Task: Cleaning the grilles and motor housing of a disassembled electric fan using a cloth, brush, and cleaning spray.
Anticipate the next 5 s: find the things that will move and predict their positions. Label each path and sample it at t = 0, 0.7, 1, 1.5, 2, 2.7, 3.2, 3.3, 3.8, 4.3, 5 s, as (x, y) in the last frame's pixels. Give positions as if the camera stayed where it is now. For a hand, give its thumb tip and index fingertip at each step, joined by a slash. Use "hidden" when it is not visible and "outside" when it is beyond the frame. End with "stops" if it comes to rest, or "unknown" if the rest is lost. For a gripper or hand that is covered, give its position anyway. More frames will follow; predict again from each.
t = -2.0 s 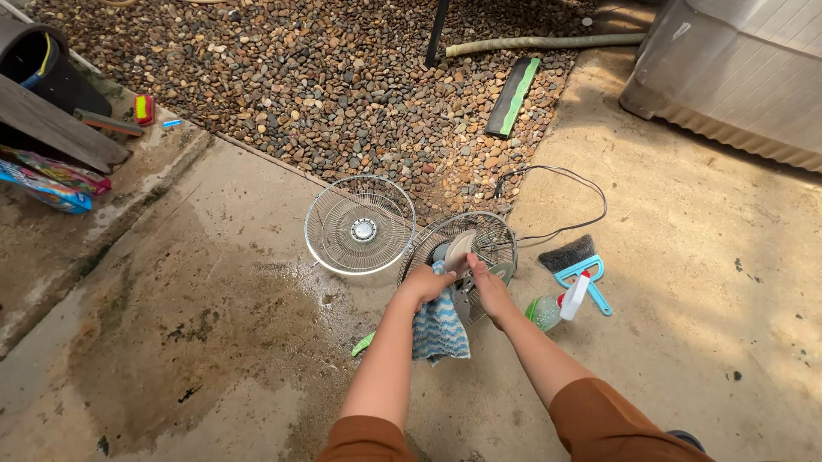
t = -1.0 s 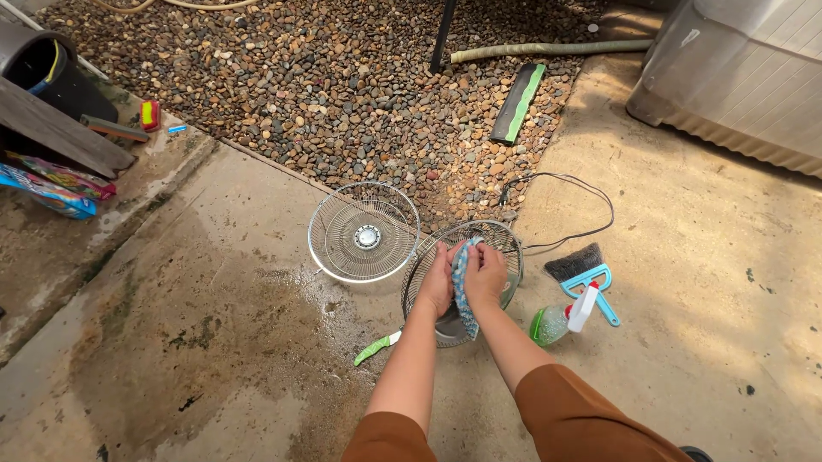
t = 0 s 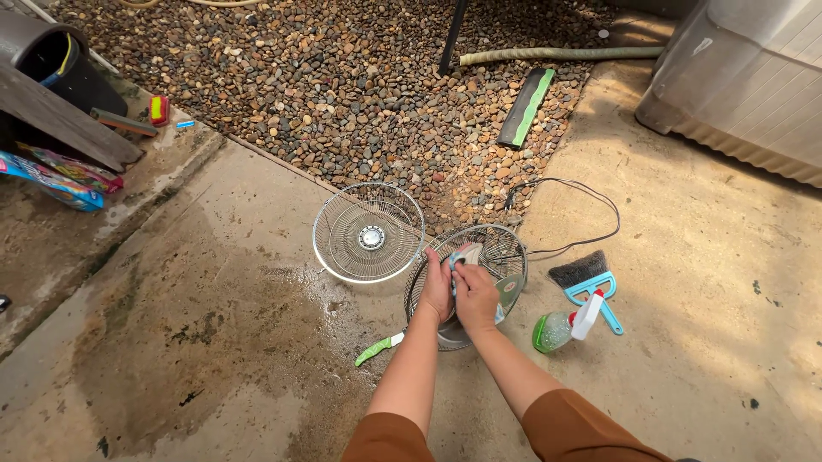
blue and white zigzag cloth: (456, 269) (471, 293) (475, 312) (491, 298) (486, 313) (494, 324) (469, 313) (476, 318) (471, 332) (463, 305) (474, 321)
left hand: (425, 248)/(470, 246) (429, 250)/(470, 247) (464, 264)/(471, 247) (464, 262)/(470, 247) (462, 263)/(469, 247) (476, 279)/(460, 258) (448, 305)/(434, 298) (443, 304)/(434, 299) (445, 289)/(439, 290) (447, 285)/(450, 279) (452, 287)/(451, 281)
right hand: (462, 268)/(463, 260) (477, 255)/(481, 248) (478, 263)/(480, 261) (478, 248)/(473, 249) (477, 271)/(478, 267) (523, 294)/(527, 289) (476, 310)/(477, 304) (486, 313)/(486, 307) (483, 307)/(484, 299) (461, 265)/(462, 261) (475, 273)/(475, 268)

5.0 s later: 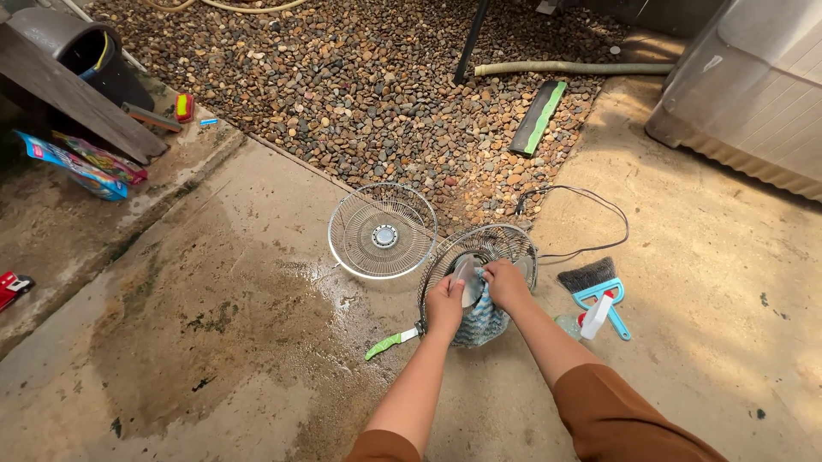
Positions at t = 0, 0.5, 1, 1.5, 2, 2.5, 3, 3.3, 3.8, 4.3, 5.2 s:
blue and white zigzag cloth: (482, 316) (485, 296) (481, 297) (481, 305) (489, 282) (465, 275) (462, 279) (465, 288) (462, 285) (463, 291) (458, 309)
left hand: (462, 280)/(461, 275) (466, 276)/(465, 283) (468, 277)/(466, 282) (465, 278)/(461, 285) (466, 275)/(466, 272) (417, 264)/(465, 266) (421, 254)/(469, 257) (427, 253)/(473, 253) (424, 254)/(468, 256) (426, 247)/(470, 251) (462, 256)/(473, 260)
right hand: (484, 269)/(484, 265) (477, 255)/(475, 249) (472, 272)/(460, 262) (466, 280)/(455, 272) (503, 241)/(502, 234) (459, 279)/(470, 252) (458, 289)/(477, 260) (465, 278)/(484, 253) (456, 281)/(474, 253) (449, 301)/(462, 268) (461, 288)/(480, 262)

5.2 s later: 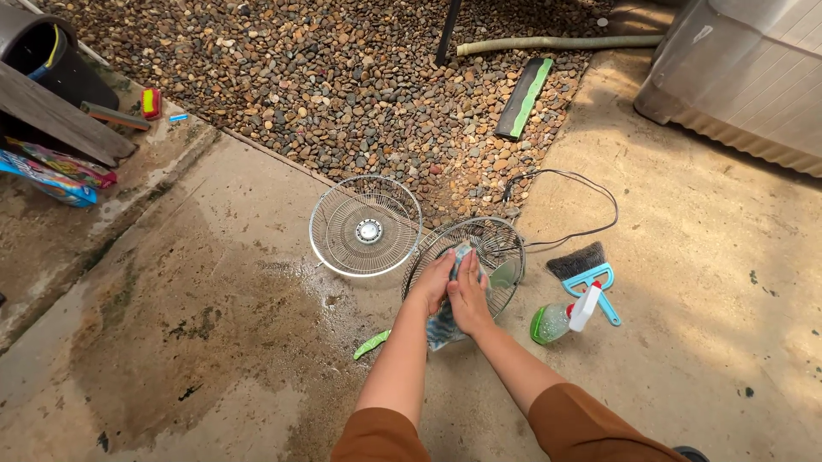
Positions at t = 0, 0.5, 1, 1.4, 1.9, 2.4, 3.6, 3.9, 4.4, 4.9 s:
blue and white zigzag cloth: (448, 305) (459, 289) (462, 296) (463, 294) (480, 324) (519, 290) (483, 272) (480, 267) (434, 260) (461, 265)
left hand: (450, 250)/(462, 254) (416, 243)/(450, 260) (413, 247)/(465, 256) (411, 250)/(461, 257) (447, 239)/(454, 244) (450, 293)/(437, 286) (461, 279)/(443, 291) (478, 251)/(477, 251) (429, 241)/(423, 250) (458, 259)/(450, 254)
right hand: (450, 284)/(469, 255) (441, 285)/(459, 247) (433, 313)/(445, 269) (434, 318)/(446, 276) (503, 300)/(498, 283) (543, 272)/(547, 255) (513, 225)/(497, 226) (499, 212)/(482, 220) (481, 267)/(508, 243) (472, 268)/(485, 244)

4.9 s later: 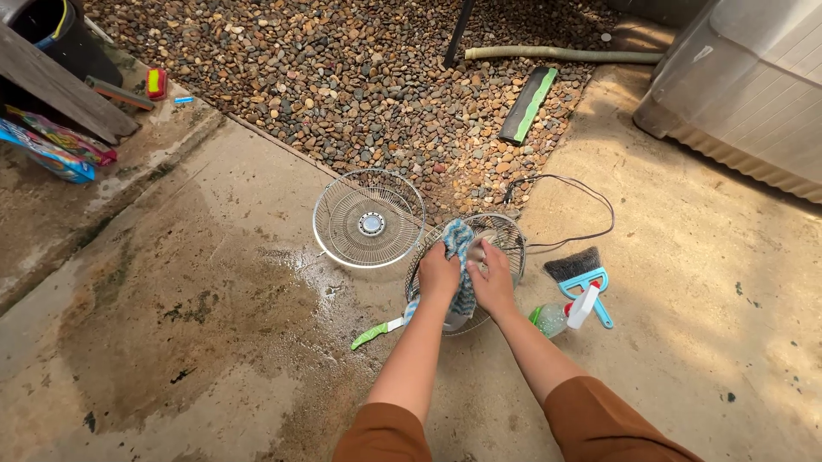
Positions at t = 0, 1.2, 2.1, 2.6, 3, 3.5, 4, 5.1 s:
blue and white zigzag cloth: (459, 261) (440, 304) (459, 275) (453, 281) (391, 302) (422, 315) (446, 287) (449, 258)
left hand: (457, 255)/(448, 249) (433, 244)/(462, 268) (431, 236)/(468, 244) (463, 275)/(461, 273) (398, 279)/(386, 278) (422, 266)/(414, 282) (440, 255)/(455, 259) (425, 237)/(462, 246)
right hand: (469, 264)/(483, 241) (451, 261)/(469, 236) (458, 261)/(464, 237) (492, 246)/(488, 234) (462, 298)/(479, 270) (447, 281)/(467, 252) (454, 275)/(460, 251) (452, 269)/(469, 247)

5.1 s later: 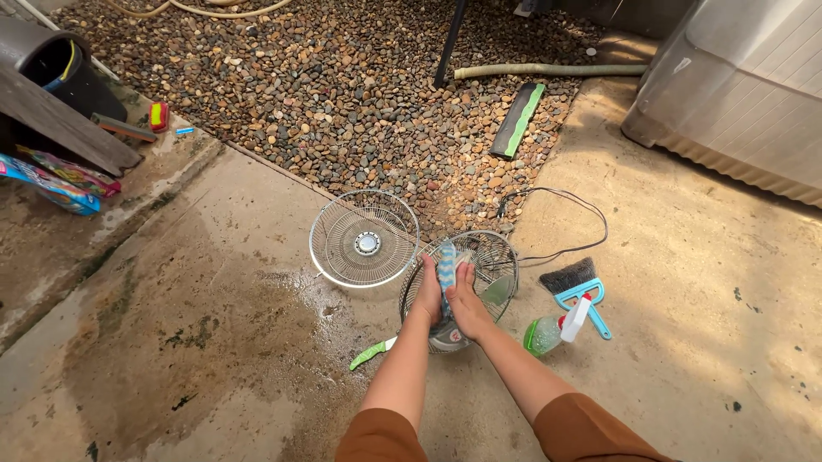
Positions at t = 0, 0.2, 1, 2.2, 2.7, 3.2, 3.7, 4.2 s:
blue and white zigzag cloth: (446, 275) (445, 276) (454, 299) (436, 307) (443, 312) (438, 303) (439, 308) (444, 289)
left hand: (422, 255)/(459, 263) (417, 252)/(459, 260) (449, 270)/(458, 281) (428, 261)/(435, 274) (426, 276)/(453, 277) (410, 255)/(456, 265) (418, 264)/(452, 270) (416, 260)/(457, 267)
right hand: (449, 286)/(465, 263) (446, 289)/(463, 264) (459, 275)/(471, 262) (446, 297)/(456, 268) (445, 284)/(460, 260) (436, 304)/(448, 270) (439, 284)/(455, 257) (441, 298)/(450, 270)

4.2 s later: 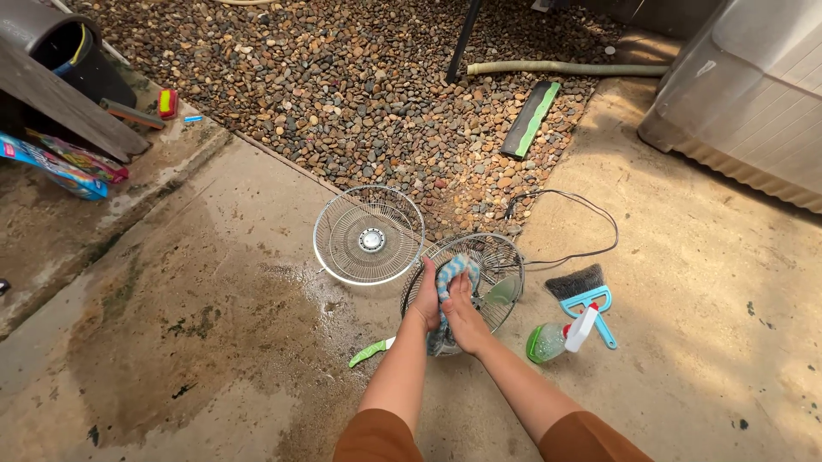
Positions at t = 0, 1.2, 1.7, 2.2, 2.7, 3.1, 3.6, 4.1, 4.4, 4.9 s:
blue and white zigzag cloth: (450, 289) (337, 240) (425, 278) (452, 290) (448, 300) (447, 298) (452, 287) (457, 329) (485, 326) (496, 311)
left hand: (423, 258)/(464, 267) (289, 244)/(319, 213) (423, 267)/(422, 276) (439, 259)/(453, 258) (435, 254)/(465, 256) (452, 253)/(473, 260) (429, 255)/(467, 256) (451, 272)/(464, 284) (485, 274)/(469, 277) (459, 278)/(445, 271)
right hand: (446, 299)/(457, 270) (433, 335)/(447, 292) (457, 281)/(475, 261) (466, 284)/(468, 265) (459, 286)/(468, 262) (454, 289)/(468, 263) (457, 286)/(473, 261) (465, 301)/(477, 272) (503, 304)/(504, 301) (508, 294)/(515, 288)

